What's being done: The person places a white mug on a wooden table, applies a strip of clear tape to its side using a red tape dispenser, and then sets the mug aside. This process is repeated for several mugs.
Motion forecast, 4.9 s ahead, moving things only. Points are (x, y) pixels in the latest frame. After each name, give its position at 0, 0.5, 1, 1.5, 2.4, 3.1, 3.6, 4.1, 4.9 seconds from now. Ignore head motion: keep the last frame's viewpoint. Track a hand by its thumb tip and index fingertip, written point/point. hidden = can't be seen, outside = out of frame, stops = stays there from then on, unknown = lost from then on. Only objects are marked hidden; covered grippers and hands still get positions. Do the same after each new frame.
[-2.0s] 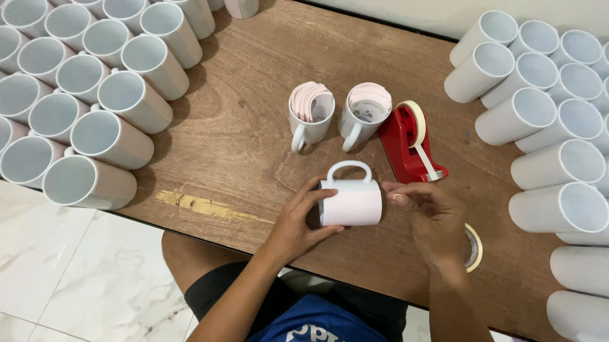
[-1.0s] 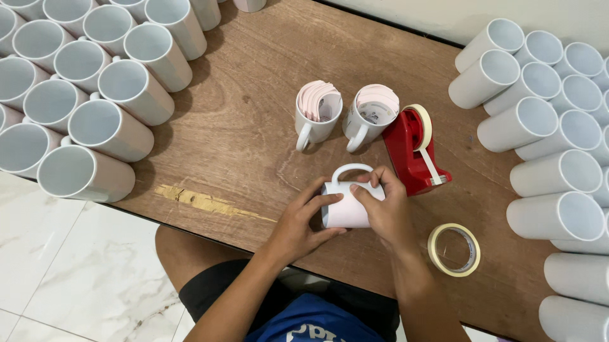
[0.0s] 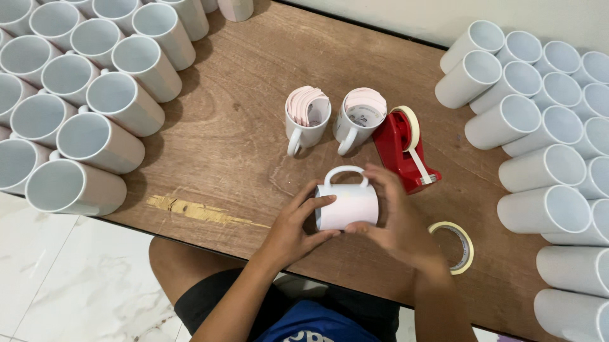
white ceramic mug: (346, 204) (347, 206) (348, 204) (346, 206) (345, 200) (346, 199) (346, 205) (360, 227) (346, 224)
small piece of tape: hidden hidden (433, 185) (444, 203) (351, 224) hidden hidden hidden hidden
left hand: (338, 233)/(337, 196) (338, 235)/(336, 196) (338, 232)/(335, 195) (338, 234)/(332, 195) (341, 228)/(330, 188) (338, 227)/(330, 188) (336, 238)/(316, 197) (356, 267)/(333, 210) (343, 233)/(321, 201)
right hand: (344, 225)/(366, 173) (421, 171)/(422, 167) (434, 185)/(450, 172) (442, 204)/(451, 200) (351, 220)/(377, 218) (349, 223)/(363, 216) (360, 221)/(367, 218) (379, 240)/(391, 242) (366, 118)/(376, 86)

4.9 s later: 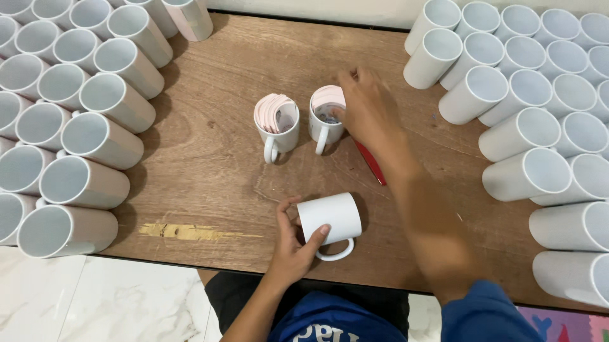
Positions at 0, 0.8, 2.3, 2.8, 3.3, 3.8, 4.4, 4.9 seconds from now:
pale pink transfer paper: hidden (347, 164) (328, 220) stops
left hand: (326, 229)/(302, 201) (321, 234)/(303, 206) (329, 240)/(316, 200) (326, 243)/(315, 200) (326, 246)/(313, 202) stops
right hand: (333, 113)/(336, 80) (360, 181)/(353, 180) (332, 231)/(333, 204) (333, 236)/(335, 203) (336, 236)/(335, 203) (338, 234)/(335, 202) stops

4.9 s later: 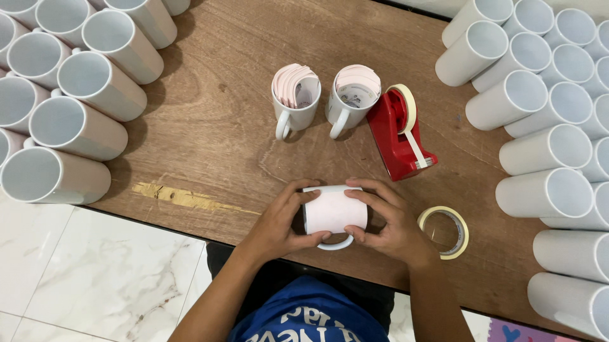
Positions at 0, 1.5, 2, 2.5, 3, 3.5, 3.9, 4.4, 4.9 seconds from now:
small piece of tape: hidden (432, 158) (428, 177) (362, 190) (334, 192) (330, 188) (328, 187) hidden hidden
right hand: (346, 227)/(345, 192) (431, 160)/(430, 160) (426, 183)/(450, 177) (361, 188)/(362, 182) (333, 192)/(332, 186) (330, 187)/(334, 157) (330, 187)/(331, 165) (376, 196)/(380, 174) (422, 155)/(420, 152)

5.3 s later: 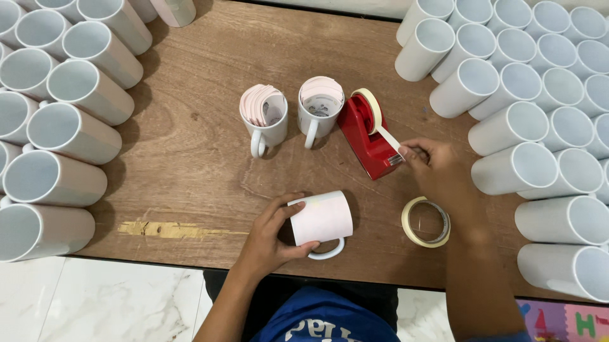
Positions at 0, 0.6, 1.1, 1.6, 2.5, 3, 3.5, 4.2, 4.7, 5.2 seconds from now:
white ceramic mug: (321, 218) (320, 218) (318, 214) (317, 215) (317, 216) (318, 217) (320, 217) (316, 228) (306, 240) (232, 193)
small piece of tape: (401, 150) (403, 173) (358, 221) (327, 235) (324, 234) hidden hidden hidden hidden hidden
left hand: (320, 244)/(308, 203) (319, 245)/(307, 204) (317, 238)/(302, 199) (318, 241)/(299, 202) (316, 239)/(301, 201) (316, 241)/(302, 202) (316, 243)/(299, 203) (305, 252)/(339, 242) (280, 257)/(287, 244) (230, 221)/(215, 213)
right hand: (401, 153)/(396, 151) (403, 174)/(417, 168) (357, 224)/(377, 219) (329, 238)/(357, 247) (329, 234)/(355, 254) (329, 232)/(365, 248) (329, 239)/(346, 218) (333, 260)/(352, 192) (314, 274)/(328, 206) (230, 221)/(245, 156)

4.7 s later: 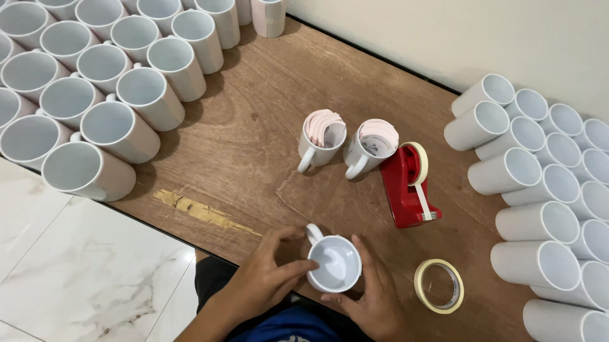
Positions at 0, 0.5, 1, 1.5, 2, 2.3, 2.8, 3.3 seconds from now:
white ceramic mug: (334, 264) (279, 198) (260, 94) (261, 38) (252, 21) stops
left hand: (306, 272)/(318, 262) (265, 222)/(253, 210) (249, 124)/(244, 114) (251, 68)/(250, 61) (248, 64)/(245, 55) (249, 66)/(244, 57) (251, 101)/(238, 81) (282, 219)/(268, 192)
right hand: (322, 300)/(356, 238) (265, 222)/(300, 168) (254, 121)/(287, 95) (256, 66)/(286, 41) (245, 48)/(271, 32) (246, 50)/(273, 31) (257, 93)/(266, 78) (260, 213)/(257, 174)

